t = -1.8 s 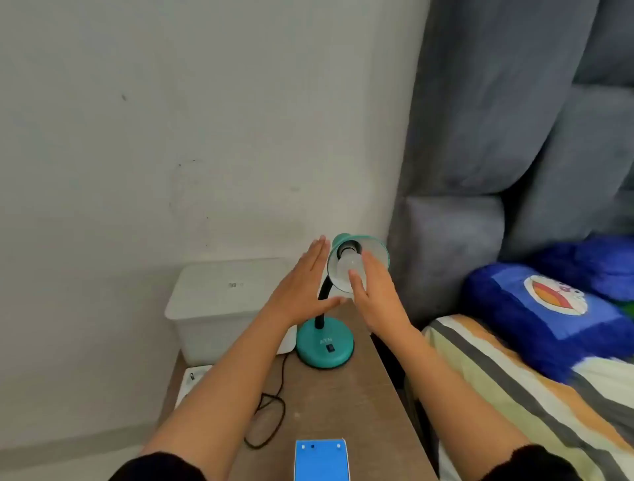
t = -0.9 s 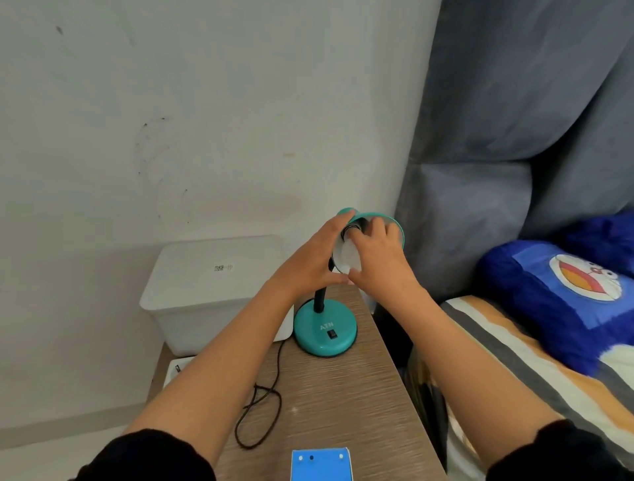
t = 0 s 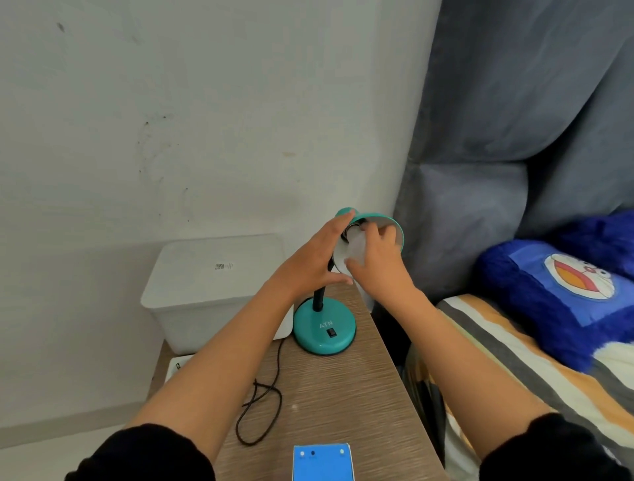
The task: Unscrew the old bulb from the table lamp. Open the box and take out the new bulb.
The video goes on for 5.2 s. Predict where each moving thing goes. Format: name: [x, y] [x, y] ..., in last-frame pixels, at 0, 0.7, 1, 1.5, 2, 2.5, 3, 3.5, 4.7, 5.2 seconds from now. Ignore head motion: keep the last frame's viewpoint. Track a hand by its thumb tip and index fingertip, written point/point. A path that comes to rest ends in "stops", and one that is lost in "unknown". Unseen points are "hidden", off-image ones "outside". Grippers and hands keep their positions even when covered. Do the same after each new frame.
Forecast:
old white light bulb: [361, 247] [359, 244] [360, 244] [360, 244] [355, 243] [359, 240] [359, 242] [362, 240] [370, 257] [378, 404]
left hand: [354, 279]/[352, 210] [354, 278]/[351, 210] [354, 278]/[350, 212] [352, 278]/[350, 212] [351, 275]/[348, 211] [352, 278]/[350, 211] [354, 277]/[350, 210] [354, 278]/[350, 211] [350, 271]/[335, 213] outside/[306, 405]
right hand: [347, 257]/[362, 227] [340, 250]/[362, 222] [346, 248]/[361, 224] [341, 247]/[368, 226] [350, 246]/[359, 220] [340, 240]/[366, 221] [345, 251]/[362, 223] [348, 231]/[367, 227] [355, 265]/[372, 240] [360, 398]/[377, 372]

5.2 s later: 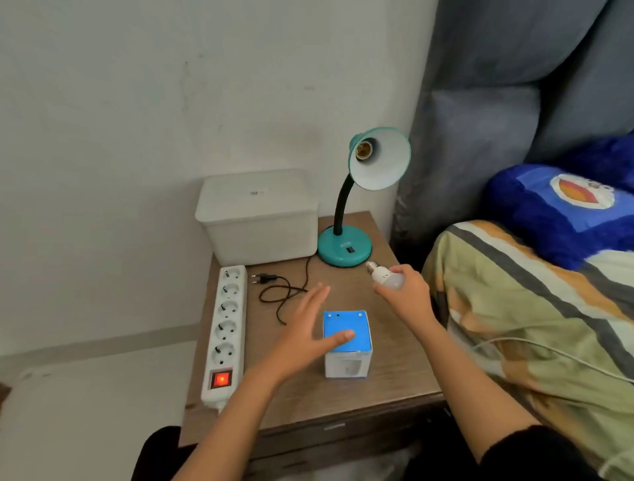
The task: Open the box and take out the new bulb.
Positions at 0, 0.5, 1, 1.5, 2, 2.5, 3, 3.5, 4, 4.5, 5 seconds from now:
old white light bulb: [387, 278] [371, 296] [373, 309] stops
new white light bulb: hidden hidden hidden hidden hidden [341, 313] [341, 313] [336, 311] [347, 306] [372, 300] [378, 300]
blue and white bulb carton: [348, 343] [347, 339] [344, 320] stops
left hand: [353, 331]/[331, 282] [356, 356]/[335, 300] [354, 340]/[331, 284] [353, 340]/[331, 283] [351, 340]/[330, 282] [355, 341]/[319, 273] stops
right hand: [374, 285]/[389, 269] [357, 302]/[371, 291] [361, 294]/[362, 277] [349, 319]/[341, 291] [352, 320]/[346, 307] [352, 255]/[349, 250] [340, 305]/[342, 285] [331, 318]/[337, 311] [333, 313]/[333, 289] [363, 315]/[369, 290] [362, 304]/[377, 299]

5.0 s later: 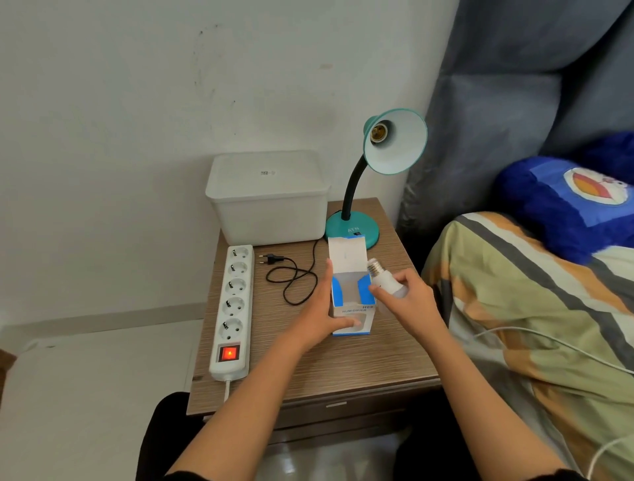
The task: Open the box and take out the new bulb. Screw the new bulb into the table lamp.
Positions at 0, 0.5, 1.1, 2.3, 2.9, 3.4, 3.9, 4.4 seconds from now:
new white light bulb: [387, 283] [384, 257] [393, 273] [386, 286] [395, 263] [396, 153] [391, 143] [386, 142]
left hand: [360, 324]/[327, 259] [361, 323]/[327, 260] [362, 320]/[332, 265] [342, 294]/[336, 271] [345, 286]/[335, 253] [380, 175]/[371, 120] [387, 171]/[381, 107] [383, 169]/[381, 108]
right hand: [371, 286]/[386, 282] [371, 247]/[378, 245] [376, 267]/[377, 266] [364, 294]/[376, 279] [376, 259]/[385, 256] [387, 143]/[393, 140] [384, 141]/[386, 145] [378, 141]/[389, 139]

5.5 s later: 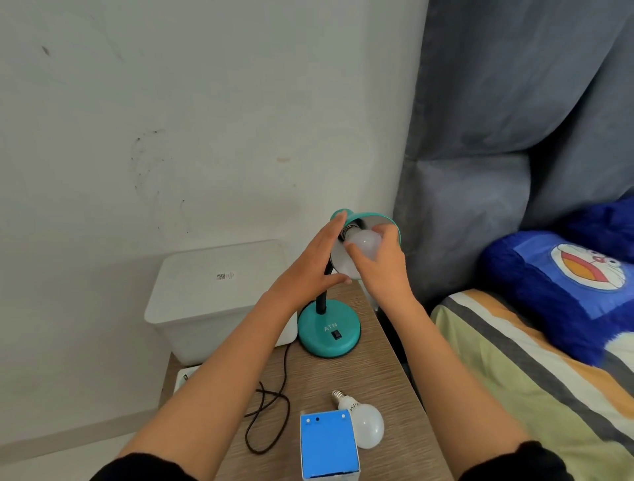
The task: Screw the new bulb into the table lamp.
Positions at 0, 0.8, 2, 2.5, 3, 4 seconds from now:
right hand: [347, 240]/[371, 225] [344, 249]/[369, 235] [355, 236]/[362, 253] [351, 238]/[364, 248] stops

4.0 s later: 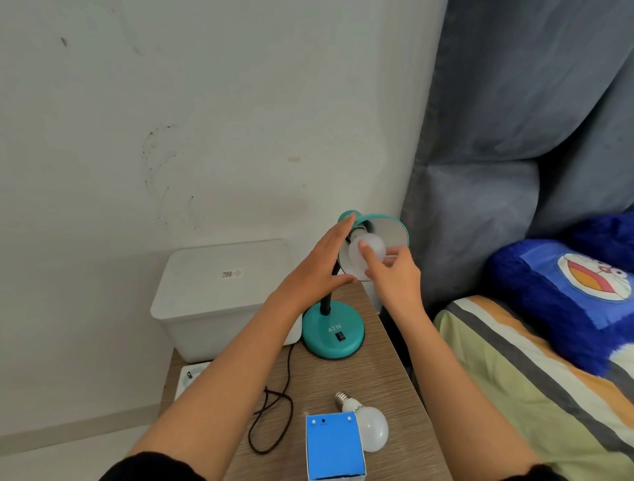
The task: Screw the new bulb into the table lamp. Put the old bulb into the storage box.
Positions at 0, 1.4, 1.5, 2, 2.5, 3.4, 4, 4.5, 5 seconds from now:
left hand: [359, 279]/[352, 215] [360, 279]/[354, 215] [359, 280]/[354, 215] [359, 280]/[354, 216] [359, 277]/[354, 214] [361, 279]/[353, 215] [285, 275]/[274, 239] [189, 292]/[161, 280] [193, 283]/[172, 267]
right hand: [361, 243]/[377, 249] [353, 249]/[379, 241] [353, 253]/[378, 233] [346, 253]/[374, 233] [349, 244]/[372, 234] [353, 252]/[372, 237] [319, 276]/[323, 262] [269, 281]/[293, 261] [267, 271]/[295, 251]

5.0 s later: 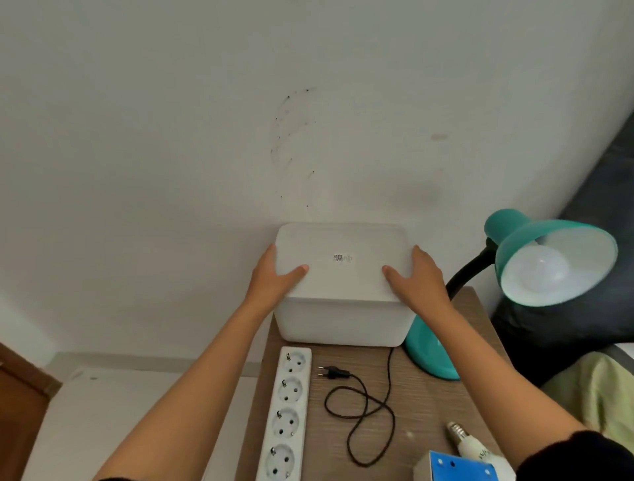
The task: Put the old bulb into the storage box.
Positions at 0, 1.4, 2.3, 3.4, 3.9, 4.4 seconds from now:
old white light bulb: [483, 457] [483, 457] [483, 457] [483, 457] [496, 456] [526, 444]
white storage box lid: [343, 261] outside outside outside stops
left hand: [306, 264]/[284, 243] outside outside outside [396, 480]/[364, 430] [386, 476]/[367, 462]
right hand: [383, 265]/[414, 245] outside outside outside [487, 473]/[504, 438] [515, 460]/[540, 437]

